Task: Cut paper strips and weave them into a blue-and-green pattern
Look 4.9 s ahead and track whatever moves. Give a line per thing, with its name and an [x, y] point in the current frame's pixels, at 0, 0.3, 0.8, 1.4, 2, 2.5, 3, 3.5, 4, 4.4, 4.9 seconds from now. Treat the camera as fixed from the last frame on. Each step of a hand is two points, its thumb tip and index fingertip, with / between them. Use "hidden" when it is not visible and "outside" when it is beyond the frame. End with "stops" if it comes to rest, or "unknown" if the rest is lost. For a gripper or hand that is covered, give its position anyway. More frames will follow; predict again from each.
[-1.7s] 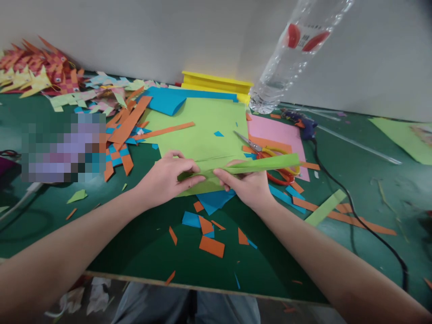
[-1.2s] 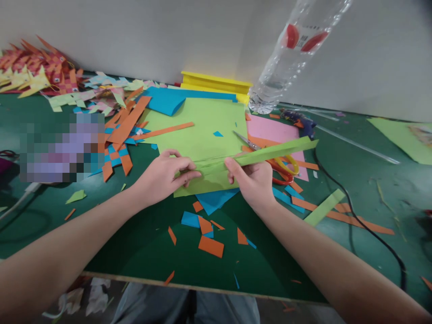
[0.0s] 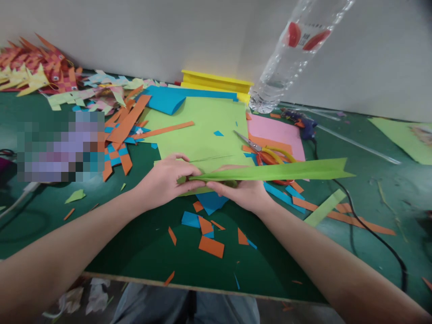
long folded green paper strip: [267, 172] [268, 169] [271, 174] [272, 174] [272, 174] [272, 176] [273, 176] [257, 155] [255, 150] stops
left hand: [209, 183]/[197, 185] [211, 187]/[193, 188] [213, 187]/[196, 197] [212, 186]/[193, 199] [213, 186]/[194, 201] [212, 186]/[195, 200] [211, 187]/[195, 201] [205, 179]/[185, 190] [204, 181]/[185, 188] [205, 182]/[186, 188] [207, 180]/[192, 192]
right hand: [206, 183]/[211, 186] [208, 181]/[216, 190] [205, 186]/[208, 189] [205, 182]/[211, 189] [204, 182]/[214, 193] [205, 182]/[217, 192] [205, 182]/[217, 193] [211, 170]/[217, 183] [212, 170]/[218, 182] [212, 172]/[220, 181] [214, 166]/[224, 183]

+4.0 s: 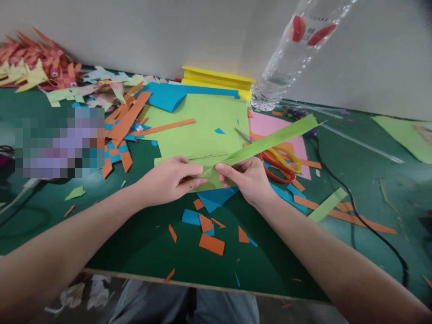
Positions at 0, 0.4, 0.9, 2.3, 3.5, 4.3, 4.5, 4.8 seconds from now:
long folded green paper strip: [257, 148] [259, 147] [259, 148] [259, 155] [255, 149] [236, 153] stops
left hand: [205, 178]/[186, 185] [206, 179]/[187, 185] [208, 177]/[193, 190] [205, 183]/[195, 195] [206, 184]/[193, 199] [204, 188]/[193, 202] stops
right hand: [213, 168]/[219, 180] [213, 169]/[221, 179] [215, 163]/[225, 180] [213, 171]/[221, 180] [220, 158]/[232, 180] [238, 144]/[243, 163] [238, 144]/[243, 161] [236, 145]/[240, 161]

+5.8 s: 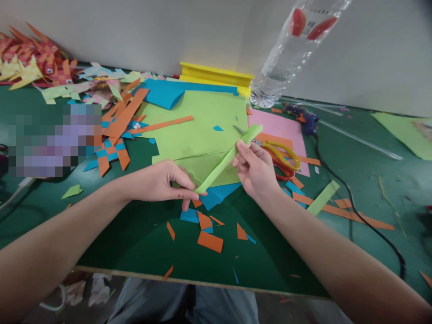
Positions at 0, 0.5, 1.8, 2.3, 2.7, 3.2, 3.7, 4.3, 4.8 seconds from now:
long folded green paper strip: [229, 157] [229, 157] [215, 137] [188, 159] [181, 165] [182, 165] [179, 165] [174, 168] [174, 167]
scissors with red and yellow handles: [269, 151] [269, 151] [269, 151] [269, 151] [269, 151] [265, 148] [266, 147] [269, 146] [270, 163]
left hand: [200, 200]/[188, 212] [199, 200]/[190, 212] [177, 140]/[169, 150] [134, 104]/[128, 103] [199, 170]/[213, 166] [192, 166]/[198, 165] [186, 163]/[195, 159] [201, 178]/[213, 167] [201, 178]/[213, 167]
right hand: [237, 140]/[245, 159] [238, 139]/[246, 159] [262, 120]/[268, 147] [221, 152]/[233, 164] [234, 145]/[245, 155] [266, 156]/[270, 147] [269, 157]/[274, 147] [272, 161]/[275, 144] [273, 177]/[270, 155]

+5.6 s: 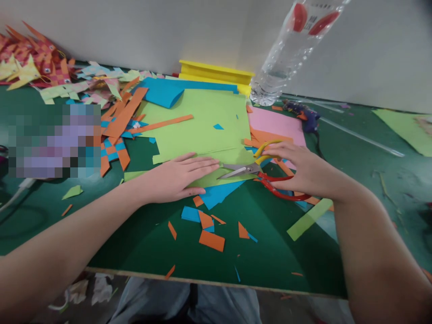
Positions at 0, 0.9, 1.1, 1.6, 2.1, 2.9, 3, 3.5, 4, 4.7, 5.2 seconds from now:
long folded green paper strip: [175, 172] [175, 172] [175, 171] [175, 171] [175, 171] [175, 171] [175, 171] [175, 170] [181, 174] [188, 171] [194, 168]
scissors with red and yellow handles: [263, 169] [263, 168] [262, 169] [259, 169] [257, 171] [250, 171] [250, 171] [250, 171] [258, 171] [257, 171] [251, 169]
right hand: [267, 180]/[257, 156] [268, 178]/[257, 160] [266, 178]/[256, 160] [262, 180]/[254, 163] [259, 181]/[252, 165] [253, 181]/[248, 165] [253, 181]/[247, 166] [254, 182]/[247, 167] [262, 181]/[254, 166] [259, 181]/[254, 165] [255, 178]/[248, 161]

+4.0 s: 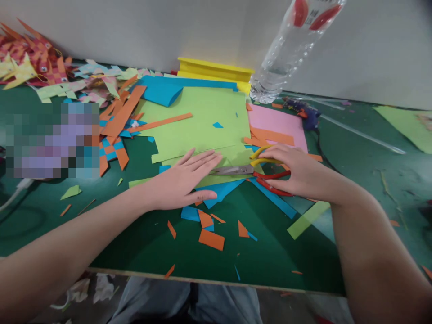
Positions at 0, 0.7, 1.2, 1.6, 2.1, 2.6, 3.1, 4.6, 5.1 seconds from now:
long folded green paper strip: [180, 174] [187, 170] [194, 167] [195, 168] [195, 167] [195, 168] [195, 168] [192, 180] [195, 178]
scissors with red and yellow handles: [258, 169] [257, 169] [251, 167] [251, 167] [248, 170] [247, 171] [244, 172] [248, 173] [250, 173]
left hand: [220, 198]/[223, 159] [197, 169]/[213, 165] [192, 167]/[212, 166] [192, 168]/[212, 166] [191, 168]/[212, 166] [191, 168]/[212, 166] [187, 167]/[212, 166] [197, 175]/[208, 171] [200, 173]/[214, 171]
right hand: [261, 180]/[254, 164] [259, 180]/[254, 164] [254, 177]/[247, 159] [255, 176]/[246, 158] [251, 180]/[247, 163] [251, 180]/[244, 164] [248, 182]/[242, 165] [254, 182]/[248, 168] [255, 184]/[250, 166]

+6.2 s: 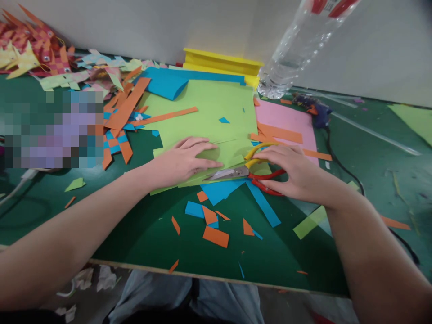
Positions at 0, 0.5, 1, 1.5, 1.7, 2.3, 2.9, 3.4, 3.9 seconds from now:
scissors with red and yellow handles: [252, 172] [249, 172] [247, 174] [244, 176] [242, 176] [238, 183] [256, 176] [257, 178] [259, 178]
left hand: [202, 165]/[219, 168] [201, 165]/[219, 167] [201, 164]/[221, 167] [202, 168]/[220, 166] [202, 168]/[220, 166] [202, 164]/[220, 165] [202, 163]/[212, 161] [202, 169]/[215, 162] [207, 166]/[217, 158]
right hand: [257, 180]/[249, 163] [254, 182]/[248, 164] [253, 184]/[246, 166] [251, 184]/[243, 167] [247, 186]/[242, 169] [245, 192]/[238, 175] [261, 188]/[256, 168] [261, 188]/[257, 169] [262, 188]/[260, 169]

